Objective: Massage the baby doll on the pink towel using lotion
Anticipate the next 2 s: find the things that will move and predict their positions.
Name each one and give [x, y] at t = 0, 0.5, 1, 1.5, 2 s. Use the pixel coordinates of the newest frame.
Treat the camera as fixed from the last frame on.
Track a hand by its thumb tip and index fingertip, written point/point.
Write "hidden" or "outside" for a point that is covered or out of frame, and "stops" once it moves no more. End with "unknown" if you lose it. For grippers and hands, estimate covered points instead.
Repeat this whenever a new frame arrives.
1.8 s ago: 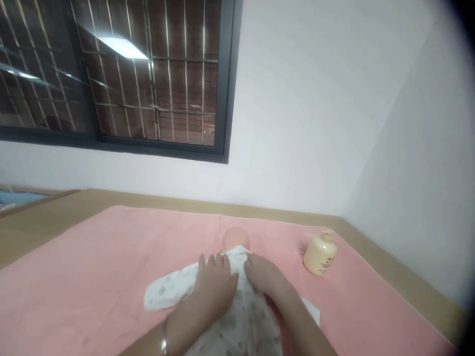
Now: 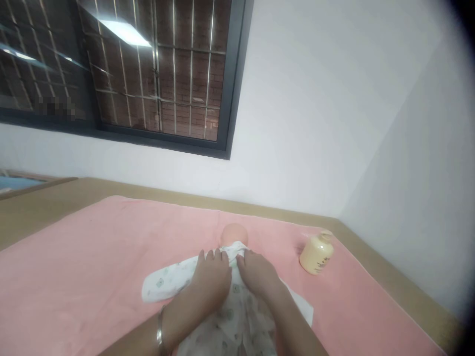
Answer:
left hand: [227, 268]/[226, 257] [231, 260]/[225, 261] [234, 254]/[226, 260] stops

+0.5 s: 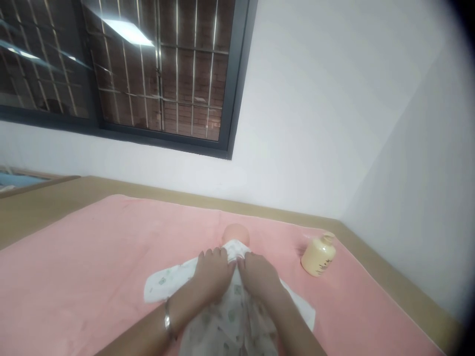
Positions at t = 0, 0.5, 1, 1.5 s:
right hand: [242, 258]/[243, 266] [240, 250]/[244, 264] [241, 248]/[244, 261] [245, 247]/[246, 259]

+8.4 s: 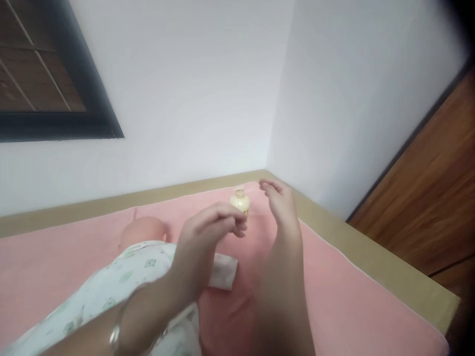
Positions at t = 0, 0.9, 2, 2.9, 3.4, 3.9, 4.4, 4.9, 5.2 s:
left hand: [228, 211]/[233, 211] [215, 185]/[228, 192] outside/[62, 238] unknown
right hand: [265, 185]/[260, 180] [242, 198]/[236, 185] outside unknown

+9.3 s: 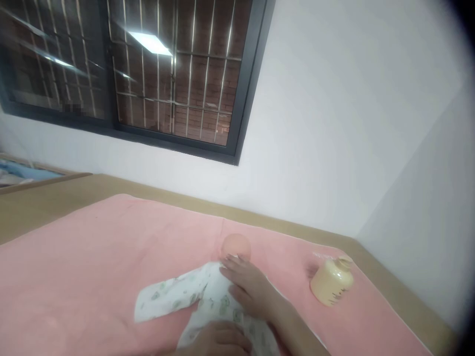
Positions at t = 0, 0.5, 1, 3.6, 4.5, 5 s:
right hand: [233, 287]/[220, 272] [234, 293]/[219, 279] [223, 314]/[206, 300] [227, 310]/[210, 294] [243, 290]/[229, 279] [224, 311]/[209, 304]

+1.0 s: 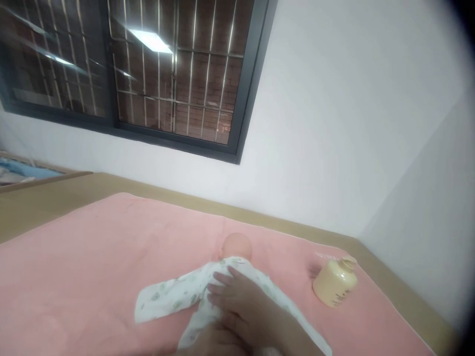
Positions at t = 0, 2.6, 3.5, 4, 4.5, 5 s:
baby doll in white patterned onesie: [229, 311] [228, 310] [228, 309] [230, 310] [227, 311] [222, 320]
right hand: [224, 314]/[206, 300] [228, 310]/[211, 294] [244, 290]/[229, 279] [225, 311]/[209, 304] [222, 296]/[215, 275] [231, 281]/[240, 259]

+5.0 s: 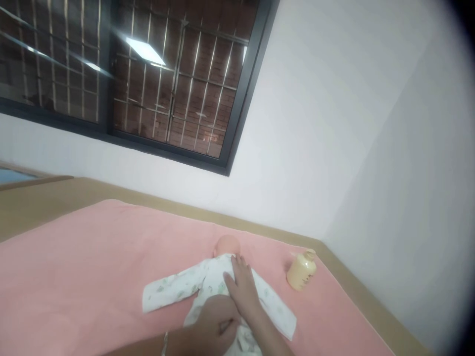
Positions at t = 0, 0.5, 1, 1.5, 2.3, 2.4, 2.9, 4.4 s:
left hand: [237, 321]/[240, 330] [227, 274]/[224, 258] [232, 259]/[216, 260] [234, 254]/[223, 267] [229, 253]/[220, 265] [228, 254]/[220, 266] [227, 261]/[218, 266] [231, 265]/[221, 268]
right hand: [226, 274]/[232, 257] [235, 270]/[247, 262] [234, 274]/[241, 261] [238, 255]/[238, 266] [238, 266]/[238, 271] [237, 263]/[238, 270] [241, 260]/[240, 272] [239, 259]/[237, 275]

